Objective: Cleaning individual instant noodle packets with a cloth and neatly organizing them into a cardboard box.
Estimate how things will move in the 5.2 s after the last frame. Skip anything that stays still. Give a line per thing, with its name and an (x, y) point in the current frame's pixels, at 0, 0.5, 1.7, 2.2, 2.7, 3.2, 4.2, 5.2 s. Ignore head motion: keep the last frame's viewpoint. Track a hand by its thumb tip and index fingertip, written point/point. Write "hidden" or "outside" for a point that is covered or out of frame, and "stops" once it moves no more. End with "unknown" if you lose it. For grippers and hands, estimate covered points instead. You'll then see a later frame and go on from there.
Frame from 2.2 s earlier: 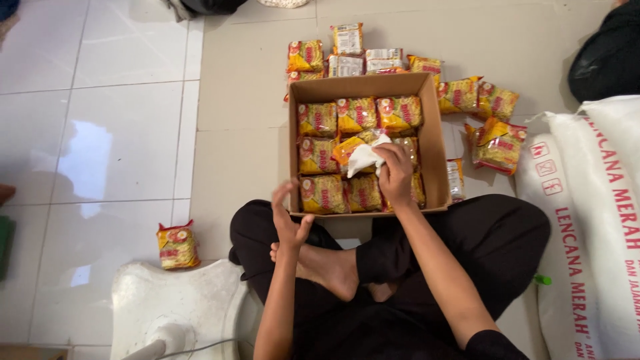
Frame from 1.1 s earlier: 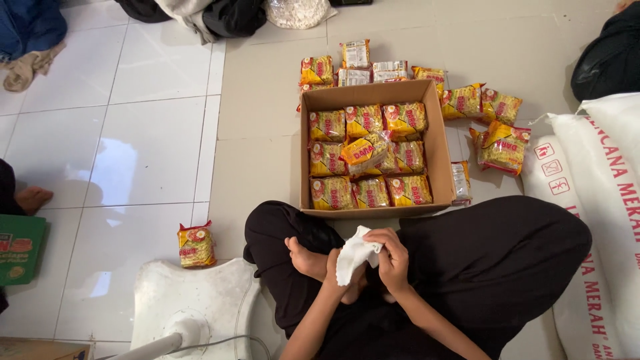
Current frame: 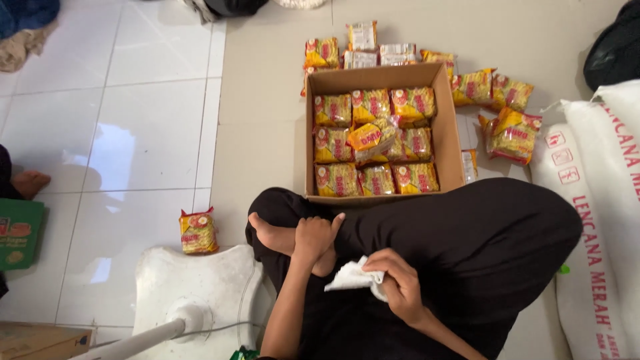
white cloth: (357, 277) (391, 227) (382, 124) (388, 122) (376, 129) (360, 138) (368, 133) (373, 132)
left hand: (340, 223)/(331, 219) (335, 187)/(330, 179) (363, 151)/(335, 120) (365, 152)/(334, 123) (364, 154)/(334, 124) (362, 157)/(340, 128) (358, 162)/(342, 132) (370, 154)/(341, 135)
right hand: (380, 268)/(365, 271) (408, 212)/(396, 211) (393, 132)/(384, 126) (403, 131)/(395, 124) (392, 142)/(386, 135) (373, 152)/(365, 146) (364, 156)/(360, 147) (358, 159)/(363, 131)

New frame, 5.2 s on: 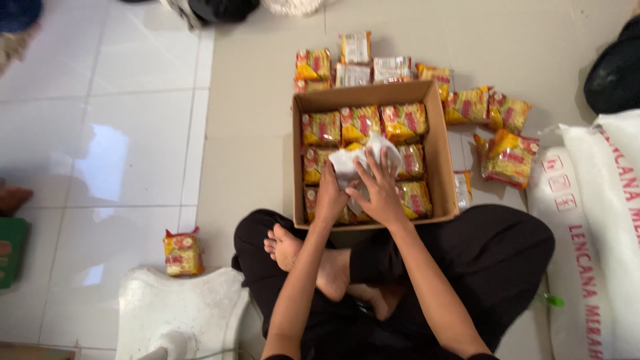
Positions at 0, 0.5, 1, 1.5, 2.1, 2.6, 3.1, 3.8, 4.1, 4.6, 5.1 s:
white cloth: (362, 160) (366, 162) (372, 167) (360, 176) (376, 169) (379, 176) (377, 181) (369, 197) (367, 195) (368, 186) (379, 183)
left hand: (359, 181)/(329, 160) (349, 174)/(322, 156) (348, 174)/(325, 155) (346, 173)/(328, 156) (343, 184)/(349, 174) (371, 201)/(363, 177) (358, 198)/(358, 179) (367, 205)/(367, 189) (369, 206)/(363, 176) (359, 190)/(357, 171) (351, 181)/(346, 168)
right hand: (346, 188)/(352, 158) (361, 184)/(353, 165) (364, 184)/(359, 179) (374, 178)/(372, 161) (393, 178)/(404, 156) (402, 186)/(406, 166) (415, 184)/(431, 164) (369, 189)/(369, 168) (371, 186)/(368, 169) (372, 192)/(383, 160) (375, 188)/(389, 170)

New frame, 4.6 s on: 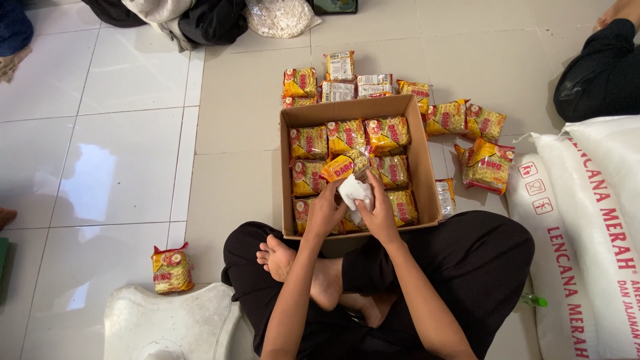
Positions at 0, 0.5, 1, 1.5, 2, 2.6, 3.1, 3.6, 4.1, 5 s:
white cloth: (355, 195) (365, 192) (372, 188) (385, 167) (353, 161) (349, 171) (342, 174) (345, 176) (342, 177) (364, 164)
left hand: (347, 199)/(344, 181) (338, 191)/(333, 178) (330, 186)/(304, 170) (343, 190)/(314, 167) (345, 193)/(322, 169) (343, 194)/(324, 173) (342, 192)/(326, 177) (338, 194)/(325, 176) stops
right hand: (358, 200)/(367, 169) (362, 197)/(374, 179) (370, 194)/(383, 180) (386, 169)/(399, 156) (354, 171)/(350, 155) (360, 179)/(344, 167) (355, 182)/(343, 164) (354, 183)/(338, 180) (357, 180)/(339, 174) (372, 177)/(363, 163)

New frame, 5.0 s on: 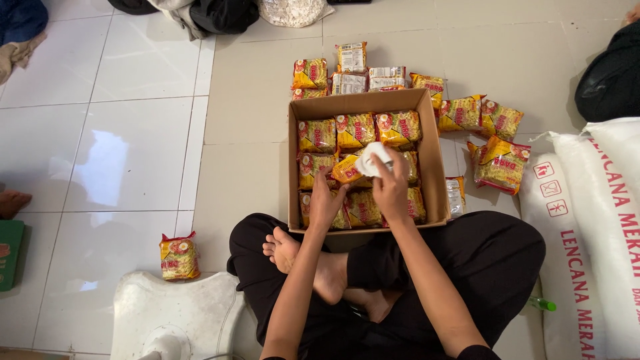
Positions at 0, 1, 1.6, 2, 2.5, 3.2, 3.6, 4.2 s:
white cloth: (373, 159) (371, 161) (357, 171) (374, 161) (374, 160) (357, 170) (360, 170) (364, 171)
right hand: (380, 173)/(372, 159) (380, 173)/(372, 160) (369, 179)/(357, 169) (384, 173)/(376, 158) (382, 174)/(375, 160) (352, 183)/(340, 180) (357, 180)/(344, 179) (367, 175)/(350, 174)

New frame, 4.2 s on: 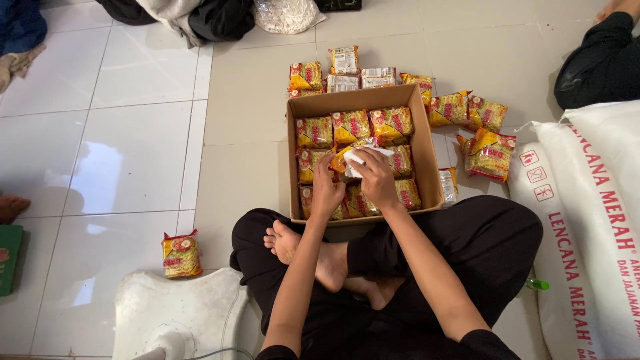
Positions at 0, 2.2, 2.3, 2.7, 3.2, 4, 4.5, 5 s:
white cloth: (362, 160) hidden hidden hidden (394, 146) (353, 152) (360, 150) (364, 152)
left hand: (338, 182)/(333, 154) (354, 255)/(338, 252) (359, 253)/(344, 248) (360, 252)/(346, 236) (336, 182)/(331, 168) (348, 178)/(324, 152) (350, 169)/(339, 150) (352, 174)/(340, 154)

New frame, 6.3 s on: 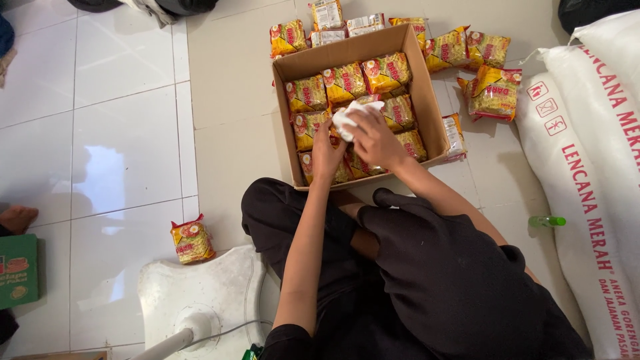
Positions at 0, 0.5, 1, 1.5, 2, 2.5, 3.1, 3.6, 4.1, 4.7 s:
white cloth: (353, 117) (373, 102) (400, 92) (403, 92) (397, 103) (375, 100) (378, 101) (392, 100) (373, 140) (377, 130)
left hand: (346, 137)/(333, 120) (350, 136)/(336, 117) (371, 128)/(351, 99) (369, 127)/(357, 96) (367, 129)/(355, 106) (360, 132)/(347, 108) (355, 136)/(350, 113) (357, 140)/(353, 116) (355, 129)/(334, 111) (361, 130)/(337, 111)
right hand: (354, 137)/(341, 128) (377, 115)/(380, 92) (409, 96)/(420, 80) (406, 96)/(423, 80) (405, 105)/(409, 86) (375, 114)/(378, 92) (378, 124)/(374, 101) (396, 113)/(390, 103) (370, 139)/(368, 113) (385, 124)/(377, 106)

